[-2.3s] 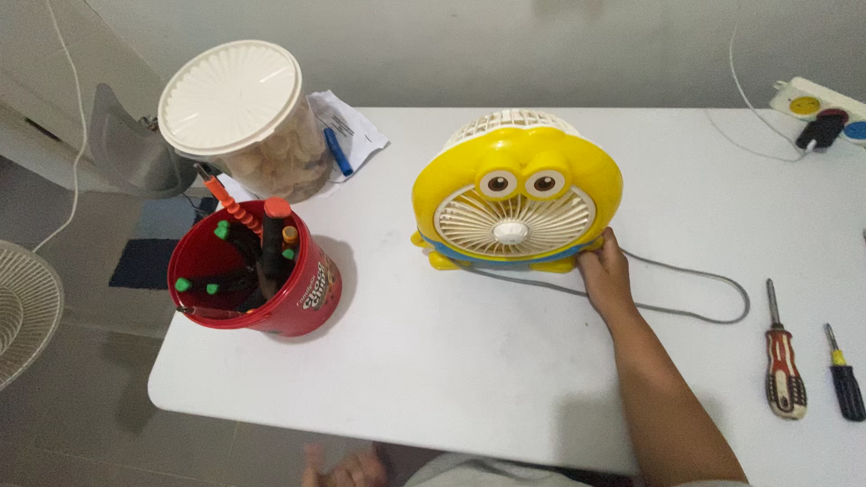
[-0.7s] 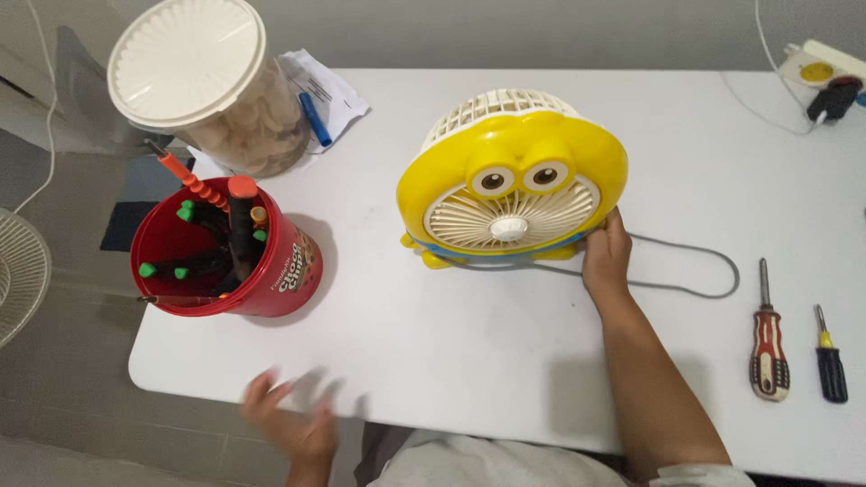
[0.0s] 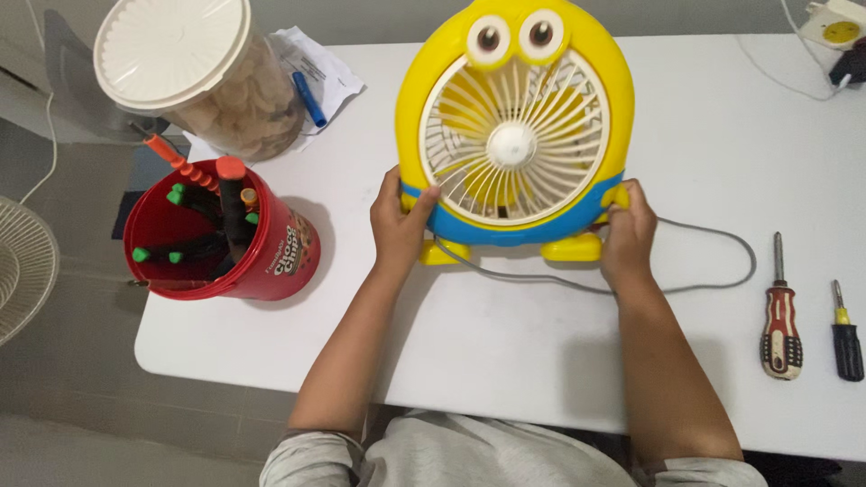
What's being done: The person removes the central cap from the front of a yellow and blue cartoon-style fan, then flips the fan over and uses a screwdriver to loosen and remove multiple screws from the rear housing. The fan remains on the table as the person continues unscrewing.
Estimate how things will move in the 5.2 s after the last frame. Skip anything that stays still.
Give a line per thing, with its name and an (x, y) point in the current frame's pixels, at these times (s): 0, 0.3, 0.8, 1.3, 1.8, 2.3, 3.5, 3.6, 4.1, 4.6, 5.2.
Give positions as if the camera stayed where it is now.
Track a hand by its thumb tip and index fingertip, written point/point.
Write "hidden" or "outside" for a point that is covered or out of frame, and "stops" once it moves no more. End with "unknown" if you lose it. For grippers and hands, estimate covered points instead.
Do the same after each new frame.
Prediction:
yellow and blue cartoon fan: (514, 135) (506, 145) (487, 170) (494, 174) (499, 181) stops
small round white fan cap: (511, 143) (511, 143) (511, 143) (511, 143) (511, 143) (511, 143) (491, 146) (489, 146) (485, 143) (489, 149) (492, 143)
gray power cord with plug: (752, 262) (752, 262) (752, 262) (756, 282) (712, 263) stops
left hand: (437, 188)/(418, 169) (434, 178)/(420, 172) (403, 190)/(400, 193) (414, 194)/(407, 193) (483, 179)/(491, 127) (483, 187)/(497, 151) (487, 196)/(501, 156) (486, 197)/(500, 155) (488, 198)/(496, 154) (491, 207)/(503, 162) (493, 208)/(505, 165)
right hand: (616, 208)/(601, 200) (612, 205)/(592, 193) (628, 186)/(614, 184) (664, 208)/(657, 197) (498, 181)/(501, 137) (495, 196)/(514, 158) (490, 196)/(513, 164) (491, 199)/(512, 167) (501, 197)/(512, 158) (509, 201)/(513, 167) (507, 201)/(513, 162)

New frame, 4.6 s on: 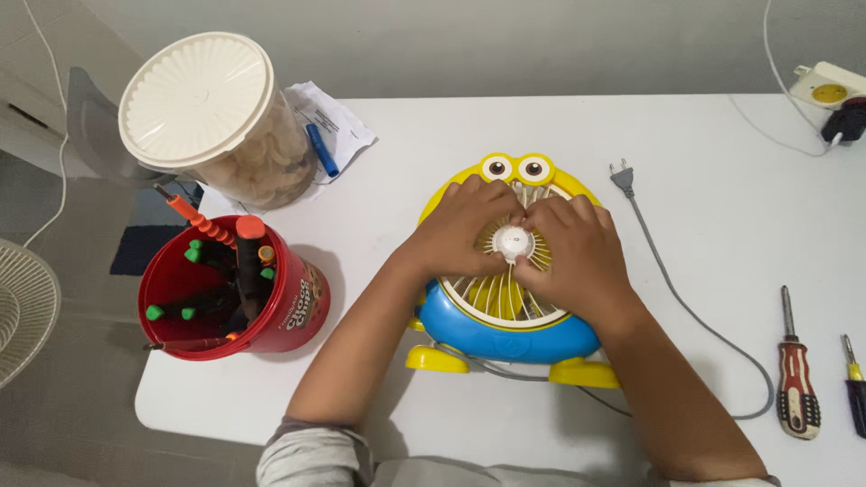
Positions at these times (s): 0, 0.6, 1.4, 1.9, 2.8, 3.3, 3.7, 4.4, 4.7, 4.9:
small round white fan cap: (511, 241) (514, 236) (520, 225) stops
left hand: (503, 267)/(515, 224) (505, 269)/(517, 227) (506, 258)/(517, 222) (507, 260)/(515, 224) (509, 270)/(513, 224) (511, 268)/(510, 225) (512, 269)/(511, 226) (507, 266)/(499, 226) (504, 267)/(493, 234) (504, 266)/(510, 218)
right hand: (521, 262)/(525, 230) (519, 261)/(524, 225) (531, 247)/(540, 226) (535, 245)/(541, 246) (534, 245)/(549, 238) (531, 250)/(547, 239) (531, 251)/(549, 242) (536, 247)/(542, 247) (535, 240)/(544, 240) (534, 237)/(544, 236)

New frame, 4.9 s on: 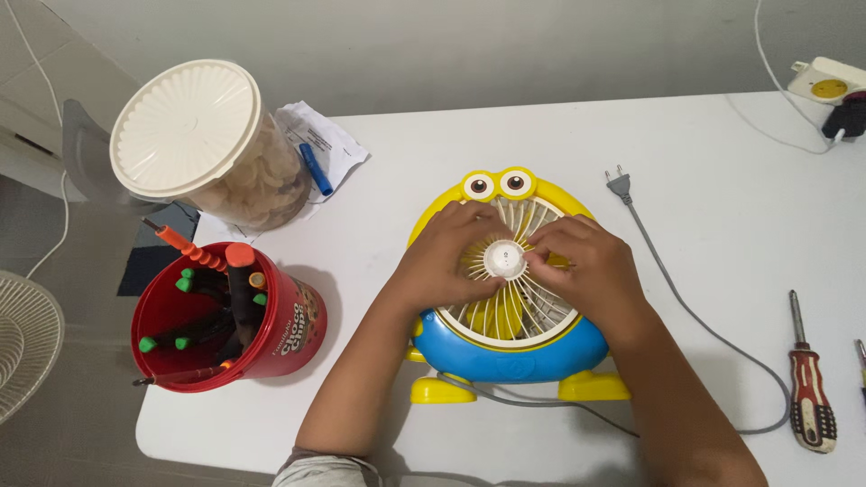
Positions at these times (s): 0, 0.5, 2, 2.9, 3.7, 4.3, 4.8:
small round white fan cap: (505, 258) (505, 262) (501, 285) stops
left hand: (498, 289)/(503, 240) (500, 291)/(515, 247) (484, 308)/(501, 264) stops
right hand: (528, 258)/(538, 257) (526, 251)/(541, 246) (493, 315)/(522, 268) (497, 307)/(516, 263) (493, 307)/(510, 264) (493, 304)/(505, 253) (495, 302)/(506, 247)

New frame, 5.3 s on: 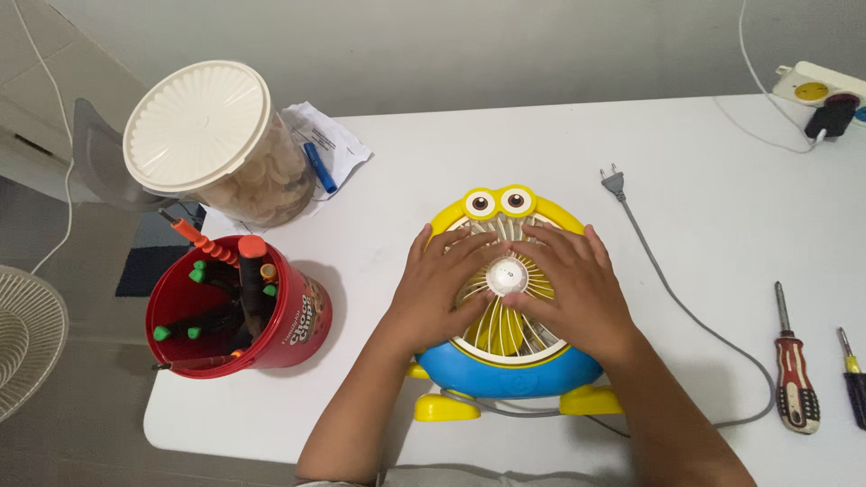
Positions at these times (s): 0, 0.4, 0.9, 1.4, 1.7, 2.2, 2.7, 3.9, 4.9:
left hand: (490, 299)/(506, 252) (491, 299)/(498, 262) (491, 299)/(504, 259) (492, 299)/(506, 258) (491, 299)/(500, 260) (487, 301)/(497, 264) (487, 301)/(497, 264) (486, 304)/(497, 262) (485, 305)/(492, 270)

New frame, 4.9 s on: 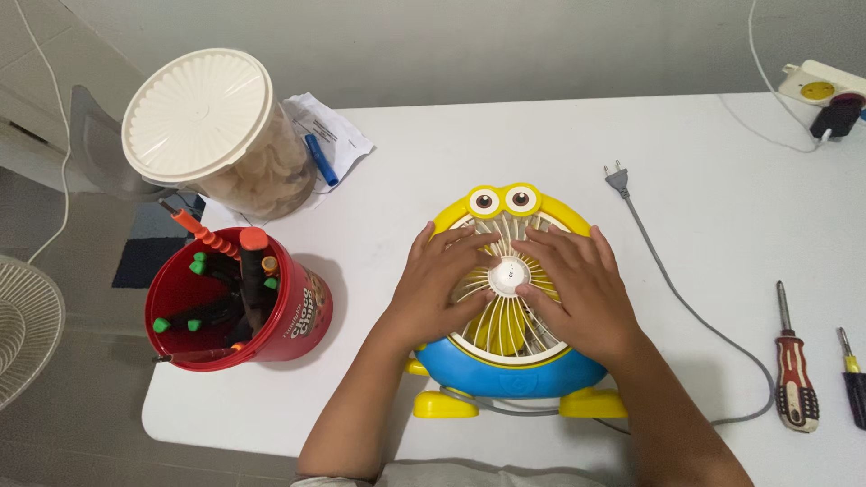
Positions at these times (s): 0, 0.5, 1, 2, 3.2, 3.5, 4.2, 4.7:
small round white fan cap: (509, 276) (510, 275) (512, 276) (511, 273) (511, 272) (511, 272) (532, 258) (716, 236)
left hand: (490, 299)/(498, 264) (492, 298)/(500, 259) (493, 297)/(503, 258) (494, 297)/(507, 256) (494, 297)/(500, 245) (493, 297)/(500, 242) (493, 293)/(504, 251) (501, 285)/(516, 256)
right hand: (518, 291)/(518, 244) (516, 292)/(520, 244) (513, 293)/(519, 242) (510, 294)/(518, 237) (527, 283)/(519, 235) (526, 277)/(519, 233) (551, 258)/(534, 243) (736, 242)/(736, 252)

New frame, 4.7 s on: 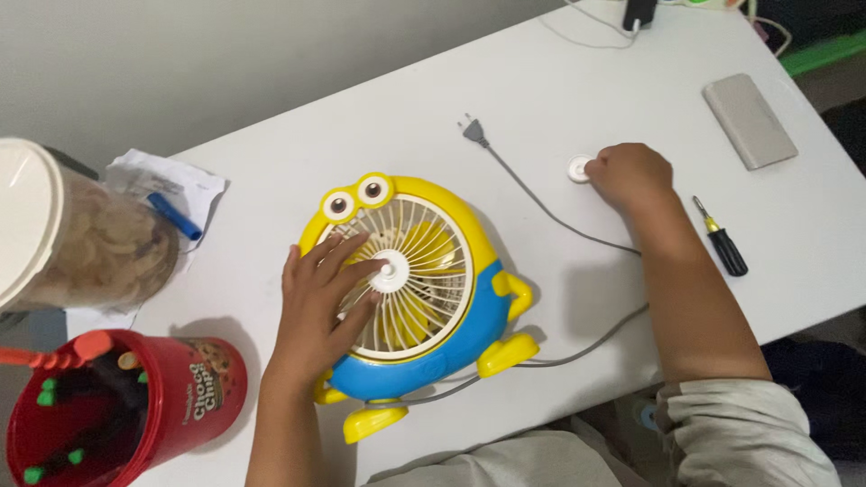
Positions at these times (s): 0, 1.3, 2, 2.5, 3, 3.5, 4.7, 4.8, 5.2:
yellow and blue cartoon fan: (398, 289) (398, 289) (412, 240) (396, 238) (339, 245) (355, 257) (370, 248) stops
gray power cord with plug: (616, 246) (616, 246) (616, 246) (616, 246) (616, 246) (616, 246) (675, 246) (678, 243) (697, 236)
left hand: (376, 299)/(381, 265) (310, 366)/(250, 328) (365, 351)/(325, 306) (365, 354)/(353, 325) (291, 362)/(293, 330) (277, 363)/(278, 321) (338, 342)/(312, 312) (338, 343)/(313, 313) (339, 344)/(317, 317)
right hand: (595, 170)/(599, 178) (549, 276)/(535, 265) (499, 307)/(517, 277) (430, 296)/(464, 255) (323, 366)/(318, 311) (342, 369)/(314, 358) (542, 316)/(527, 306) (554, 304)/(535, 296) (629, 244)/(632, 220)

